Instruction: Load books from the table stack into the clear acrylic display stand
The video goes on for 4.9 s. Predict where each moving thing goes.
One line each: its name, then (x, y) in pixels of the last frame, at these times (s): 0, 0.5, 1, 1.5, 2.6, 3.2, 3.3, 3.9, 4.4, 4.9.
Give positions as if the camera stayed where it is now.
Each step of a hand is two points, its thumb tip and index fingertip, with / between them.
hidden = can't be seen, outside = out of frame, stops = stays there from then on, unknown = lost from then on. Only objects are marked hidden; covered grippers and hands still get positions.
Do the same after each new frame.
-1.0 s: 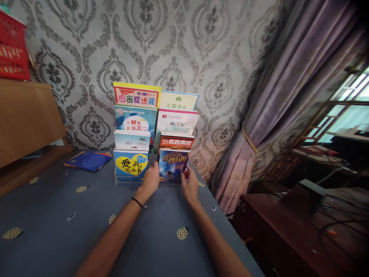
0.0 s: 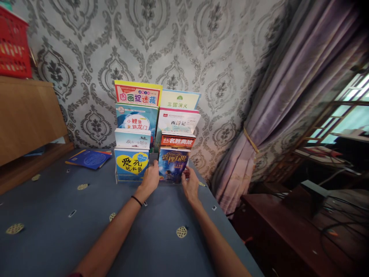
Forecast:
blue book with white circle design: (89, 158) (89, 158) (89, 158) (89, 158) (86, 158) (71, 193) (76, 204) (117, 226) (116, 225) (110, 227)
left hand: (158, 172)/(158, 164) (156, 170)/(157, 166) (158, 172)/(159, 166) (159, 175)/(160, 171) (91, 170)/(96, 166) (82, 209)/(90, 203) (91, 225)/(99, 216) (115, 208)/(118, 199) (114, 204)/(113, 199) (110, 204)/(110, 202)
right hand: (184, 173)/(183, 166) (184, 173)/(185, 165) (184, 173)/(188, 164) (185, 173)/(189, 163) (177, 186)/(183, 175) (159, 197)/(156, 195) (158, 198)/(155, 197) (139, 215)/(134, 210) (136, 220)/(131, 212) (124, 219)/(122, 212)

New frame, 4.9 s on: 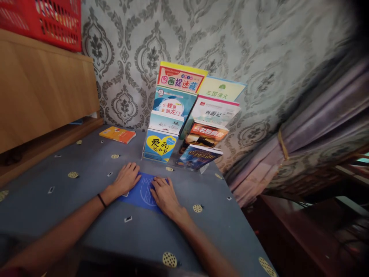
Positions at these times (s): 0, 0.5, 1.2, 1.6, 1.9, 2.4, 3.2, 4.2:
blue book with white circle design: (143, 191) (147, 189) (144, 186) (145, 187) (144, 187) (146, 188) (151, 190) (143, 189)
left hand: (139, 175)/(138, 174) (132, 179)/(136, 174) (125, 176)/(131, 173) (126, 176)/(131, 171) (126, 176)/(131, 171) (126, 175)/(130, 172) (148, 203)/(168, 215) (121, 173)/(132, 172)
right hand: (151, 189)/(148, 183) (142, 186)/(140, 179) (130, 178)/(132, 171) (134, 180)/(137, 173) (144, 183)/(147, 176) (167, 186)/(167, 181) (171, 187)/(167, 180) (119, 199)/(113, 194)

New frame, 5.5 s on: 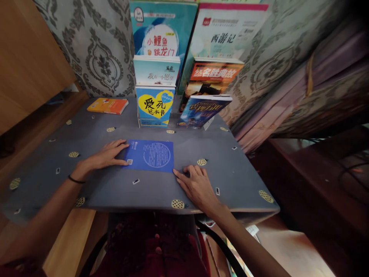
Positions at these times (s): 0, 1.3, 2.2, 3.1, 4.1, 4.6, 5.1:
blue book with white circle design: (148, 155) (186, 130) (203, 108) stops
left hand: (129, 161)/(130, 145) (167, 122)/(161, 126) (182, 110)/(183, 113) (183, 111)/(180, 114) stops
right hand: (178, 177)/(173, 170) (198, 136)/(194, 142) (220, 109)/(216, 110) (215, 113)/(213, 108) (214, 114)/(213, 106) (214, 115)/(210, 109) (215, 115)/(211, 110)

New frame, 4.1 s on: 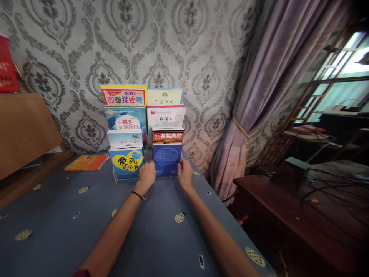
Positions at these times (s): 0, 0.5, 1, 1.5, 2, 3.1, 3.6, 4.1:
left hand: (151, 165)/(152, 167) (151, 165)/(152, 166) (152, 166)/(153, 167) (152, 167)/(152, 168) (153, 170)/(152, 168) (90, 182)/(92, 179) unknown
right hand: (179, 164)/(177, 157) (180, 164)/(176, 160) (180, 164)/(176, 160) (180, 164)/(176, 161) (181, 166)/(176, 165) (178, 177)/(176, 174) stops

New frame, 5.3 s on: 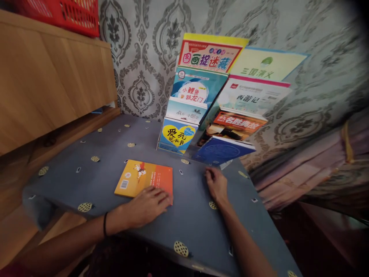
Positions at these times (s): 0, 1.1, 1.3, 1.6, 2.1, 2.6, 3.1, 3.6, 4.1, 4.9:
orange and yellow story book: (145, 181) (159, 191) stops
left hand: (163, 208)/(172, 199) (138, 173)/(145, 169) (141, 165)/(146, 165) (143, 165)/(147, 166) (142, 164)/(146, 166) (142, 165)/(146, 167) (140, 164)/(145, 165) (141, 165)/(145, 165) stops
right hand: (207, 172)/(203, 169) (152, 183)/(147, 178) (136, 190)/(129, 185) (132, 201)/(127, 197) (132, 199)/(126, 197) (134, 193)/(129, 187) (138, 183)/(135, 174) (140, 179)/(138, 168) (151, 183)/(148, 173) (181, 190)/(176, 181)

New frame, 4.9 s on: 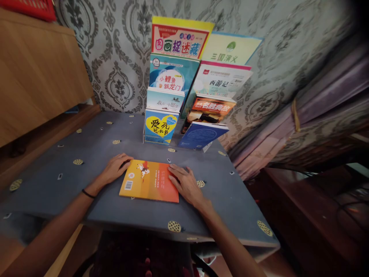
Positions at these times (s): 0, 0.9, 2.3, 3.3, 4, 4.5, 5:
orange and yellow story book: (150, 181) (152, 179) (151, 179) (151, 177) (155, 171) (156, 157) (164, 177)
left hand: (130, 162)/(134, 161) (167, 172)/(174, 172) (167, 175)/(172, 167) (144, 193)/(158, 186) (153, 185)/(148, 178) (142, 148)/(140, 155) (152, 160)/(151, 171)
right hand: (170, 176)/(165, 169) (175, 182)/(174, 165) (171, 161)/(173, 153) (170, 162)/(171, 156) (173, 160)/(169, 160) (179, 165)/(173, 163) (182, 157)/(176, 161)

